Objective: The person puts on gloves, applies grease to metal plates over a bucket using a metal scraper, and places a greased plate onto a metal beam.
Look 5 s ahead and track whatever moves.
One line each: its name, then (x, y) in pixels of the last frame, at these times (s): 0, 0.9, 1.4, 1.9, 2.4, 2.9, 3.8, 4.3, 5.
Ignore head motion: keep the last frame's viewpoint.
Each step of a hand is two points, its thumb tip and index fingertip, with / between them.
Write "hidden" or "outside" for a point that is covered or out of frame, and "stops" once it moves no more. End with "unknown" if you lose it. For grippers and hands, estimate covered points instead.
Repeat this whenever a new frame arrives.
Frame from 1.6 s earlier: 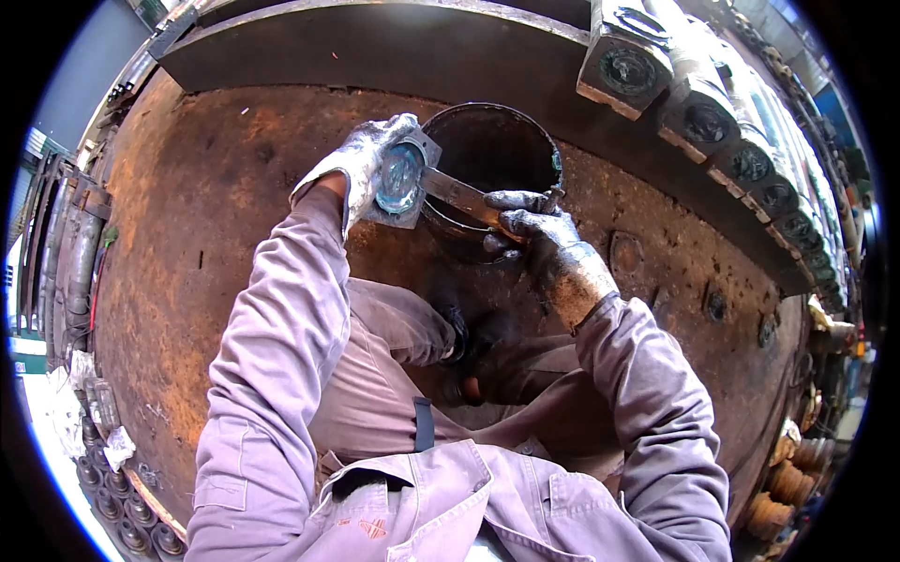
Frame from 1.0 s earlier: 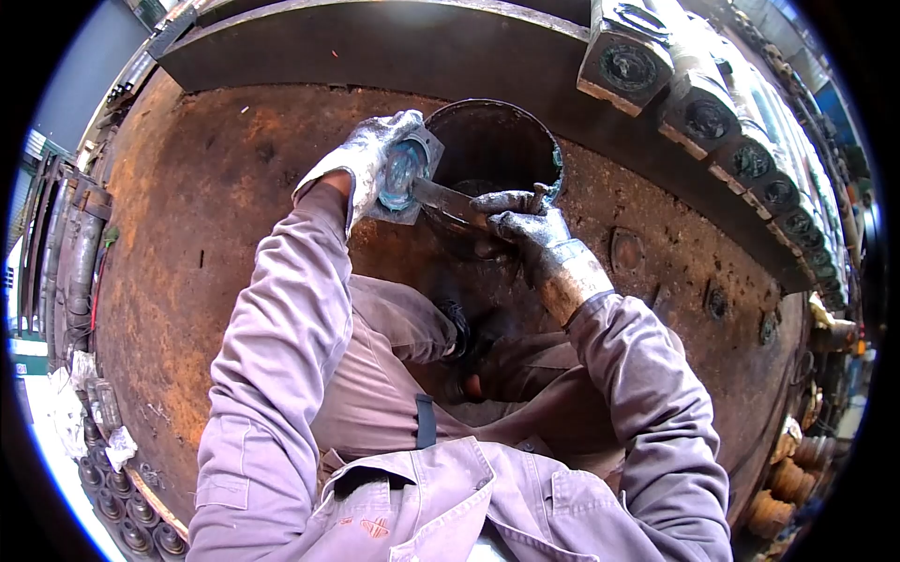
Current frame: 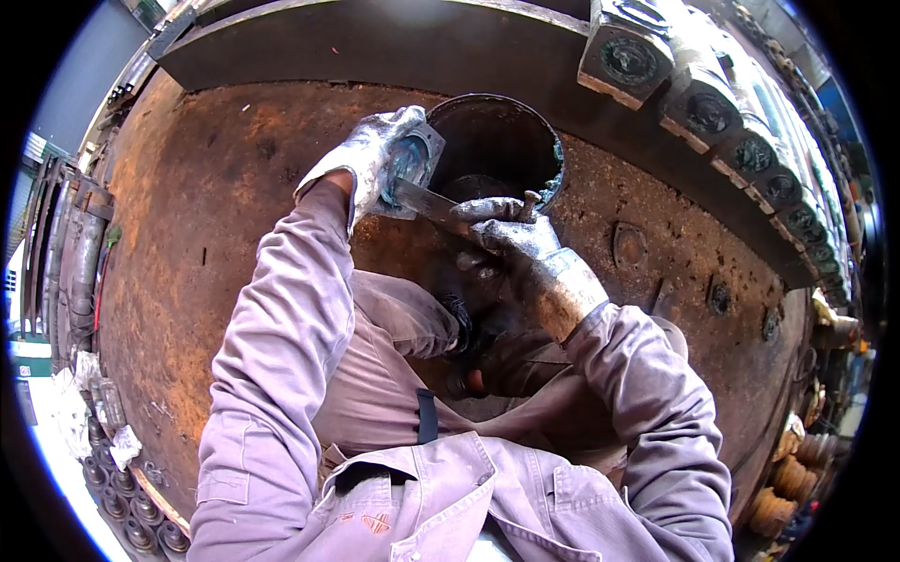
flat metal scraper with bolt: (447, 211) (457, 220) (470, 225) (443, 227) (496, 186) (483, 189) (483, 186) (504, 161) (499, 178)
left hand: (422, 117)/(428, 125) (417, 113)/(421, 129) (415, 111)/(423, 129) (412, 119)/(425, 122) (409, 104)/(429, 120) (420, 106)/(429, 133) (435, 122)/(441, 127) (419, 147)/(420, 135) (410, 119)/(418, 123)
right hand: (479, 230)/(467, 213) (488, 235)/(476, 218) (502, 235)/(491, 215) (480, 236)/(468, 215) (525, 197)/(517, 180) (510, 196)/(506, 183) (508, 203)/(507, 178) (548, 176)/(538, 165) (531, 214)/(523, 197)

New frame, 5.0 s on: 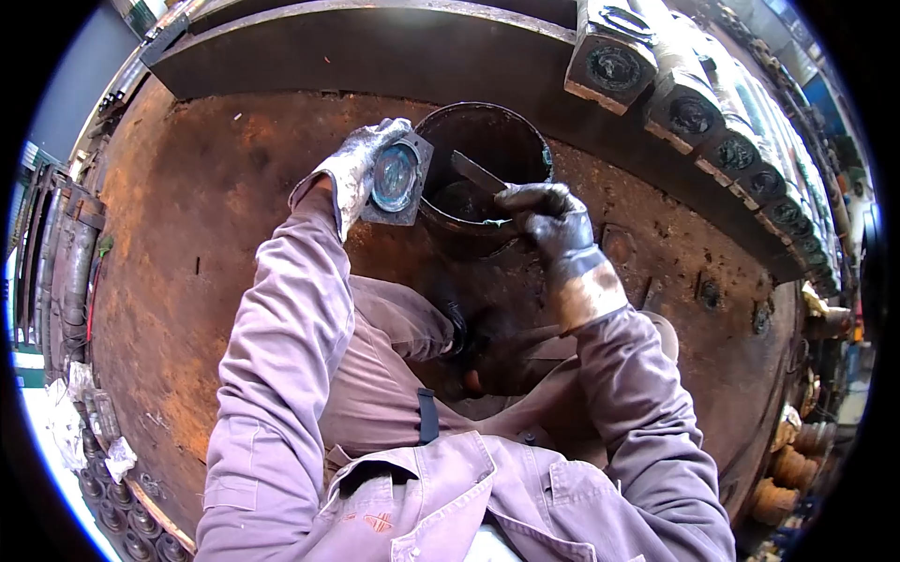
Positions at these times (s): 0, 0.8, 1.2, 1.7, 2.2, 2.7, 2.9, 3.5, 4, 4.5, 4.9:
square metal plate with smooth greased recess: (395, 177) (404, 184) (448, 135) outside (608, 15) (617, 16) (617, 16) (636, 15) (632, 23) stops
flat metal scraper with bolt: (492, 183) (583, 192) (668, 189) (655, 194) (643, 195) (642, 186) (634, 187) (635, 200) (683, 190) (634, 178) (478, 81)
left hand: (406, 127)/(413, 131) (414, 136)/(409, 138) (426, 91)/(455, 101) (606, 20)/(599, 1) (619, 5)/(604, 6) outside/(626, 11) (614, 5)/(621, 16) (640, 9)/(639, 33) (662, 172)/(647, 153) (528, 200)/(554, 178) (444, 81)/(439, 79)
right hand: (523, 216)/(515, 200) (596, 248)/(591, 237) (673, 248)/(672, 215) (659, 237)/(659, 217) (649, 239)/(648, 221) (650, 231)/(649, 211) (644, 232)/(643, 212) (642, 233)/(642, 217) (672, 221)/(676, 198) (636, 236)/(637, 187) (626, 238)/(638, 206)

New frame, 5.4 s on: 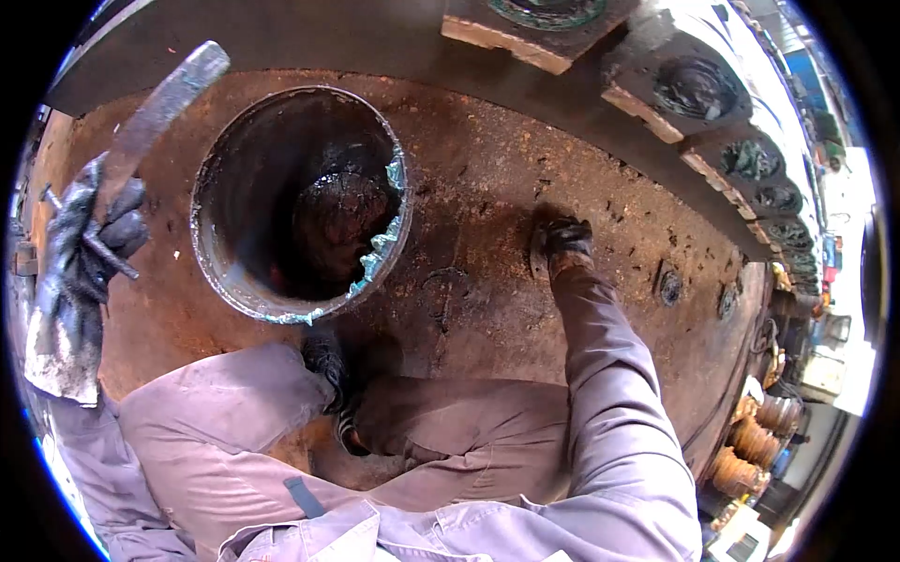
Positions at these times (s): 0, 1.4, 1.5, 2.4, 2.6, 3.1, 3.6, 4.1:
flat metal scraper with bolt: (148, 126) (170, 146) (169, 147) (138, 191) (120, 200) (34, 237) (132, 216) (151, 239)
square metal plate with lumpy grease: (551, 249) (569, 297) (566, 289) (561, 297) (560, 309) (597, 209) (247, 270) (236, 267)
left hand: (75, 208)/(97, 173) (108, 180)/(143, 162) (104, 180)/(130, 169) (92, 214)/(116, 206) (74, 224)/(100, 218) unknown
right hand: (542, 253)/(547, 208) (580, 294)/(586, 290) (573, 294)/(580, 285) (563, 300)/(573, 293) (560, 312)/(564, 298) (664, 258)/(641, 241) (261, 268)/(266, 243) (236, 223)/(255, 196)

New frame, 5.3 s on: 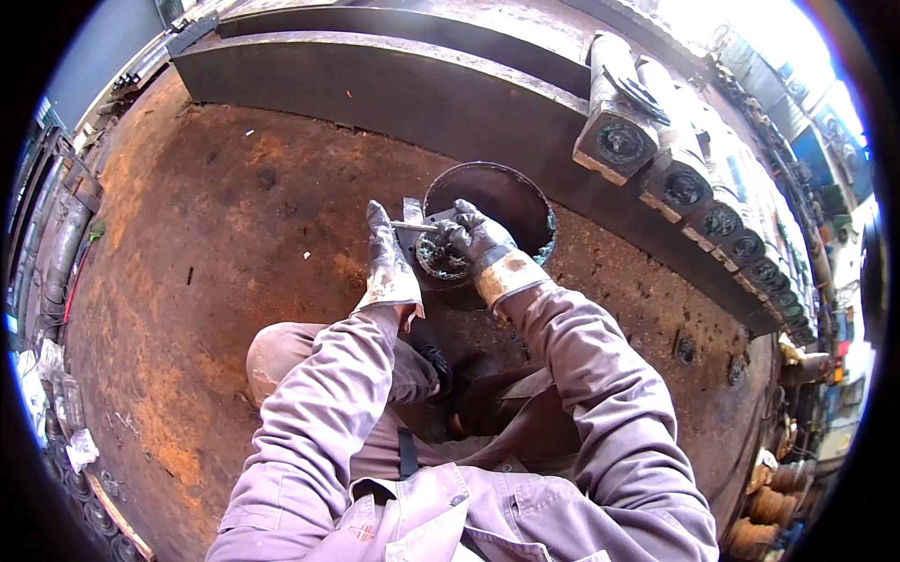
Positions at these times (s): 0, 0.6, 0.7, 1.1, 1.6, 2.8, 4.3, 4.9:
flat metal scraper with bolt: (412, 225) (472, 181) (476, 178) (593, 133) (548, 147) (512, 234) (470, 234) (576, 240)
square metal plate with lumpy grease: (443, 249) (449, 249) (447, 249) (445, 250) (446, 250) (413, 219) stops
left hand: (372, 211)/(413, 214) (425, 235)/(420, 252) (433, 246)/(415, 257) (434, 254)/(414, 258) (434, 260)/(417, 262) (378, 236)/(366, 238) (391, 238)/(387, 228) (397, 219)/(391, 203)
right hand: (451, 215)/(448, 208) (494, 201)/(481, 205) (503, 194)/(487, 200) (581, 205)/(552, 201) (572, 201)/(569, 179) (549, 266)/(545, 256) (488, 265)/(479, 254) (603, 245)/(597, 240)

